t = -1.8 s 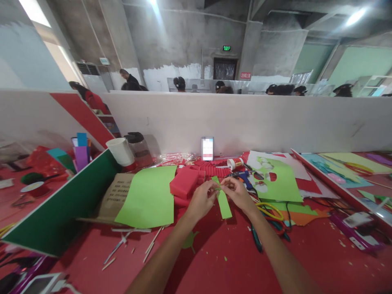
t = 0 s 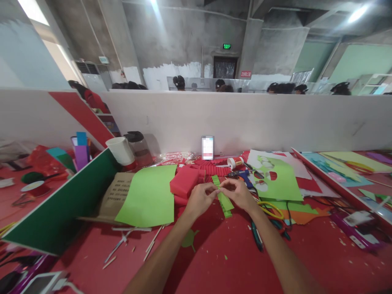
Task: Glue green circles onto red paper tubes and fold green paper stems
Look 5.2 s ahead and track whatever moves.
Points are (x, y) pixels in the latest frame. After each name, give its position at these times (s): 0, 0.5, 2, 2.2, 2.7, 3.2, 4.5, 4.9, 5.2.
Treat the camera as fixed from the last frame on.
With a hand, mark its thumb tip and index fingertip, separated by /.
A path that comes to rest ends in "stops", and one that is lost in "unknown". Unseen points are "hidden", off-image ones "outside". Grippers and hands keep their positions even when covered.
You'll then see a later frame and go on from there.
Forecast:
left hand: (219, 191)/(219, 195) (217, 193)/(217, 197) (214, 190)/(216, 193) (213, 192)/(216, 194) (219, 190)/(221, 188) (219, 188)/(220, 184) (219, 189)/(220, 189) (218, 190)/(219, 191) (217, 192)/(217, 194)

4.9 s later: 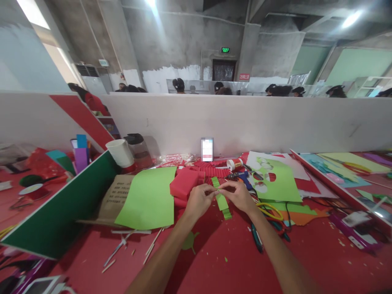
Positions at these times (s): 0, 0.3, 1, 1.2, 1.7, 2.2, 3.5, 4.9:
green paper strip: (222, 199) (221, 199) (222, 198) (222, 198) (223, 199) (221, 197) (220, 199) (221, 191)

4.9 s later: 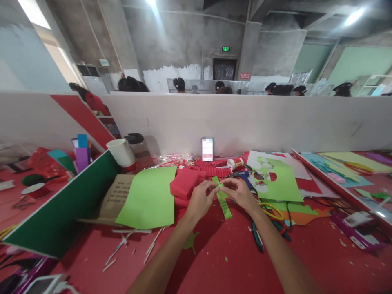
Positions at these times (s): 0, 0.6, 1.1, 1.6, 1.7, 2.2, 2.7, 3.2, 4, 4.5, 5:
right hand: (221, 189)/(220, 185) (221, 190)/(219, 187) (221, 189)/(220, 192) (222, 189)/(221, 188) (222, 189)/(221, 188) (221, 189)/(219, 188) (220, 192)/(218, 192) (220, 193)/(219, 194) (219, 191)/(218, 185) (221, 188)/(218, 185) (220, 190)/(218, 190)

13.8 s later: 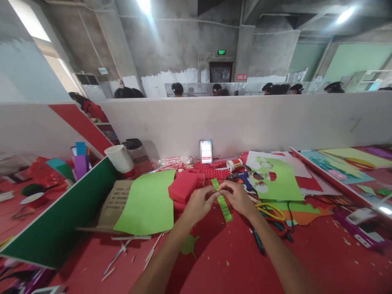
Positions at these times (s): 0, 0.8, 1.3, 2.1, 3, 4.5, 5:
green paper strip: (219, 193) (217, 186) (218, 182) (202, 180) (206, 182) (211, 176) (208, 194)
left hand: (219, 194)/(217, 201) (216, 190)/(213, 190) (209, 183)/(208, 182) (179, 171)/(179, 172) (183, 176)/(181, 173) (177, 172)/(177, 167) (191, 179)/(193, 174)
right hand: (220, 191)/(218, 193) (222, 187)/(222, 182) (229, 182)/(228, 178) (226, 190)/(225, 187) (232, 187)/(229, 184) (248, 181)/(246, 174) (229, 203)/(222, 192)

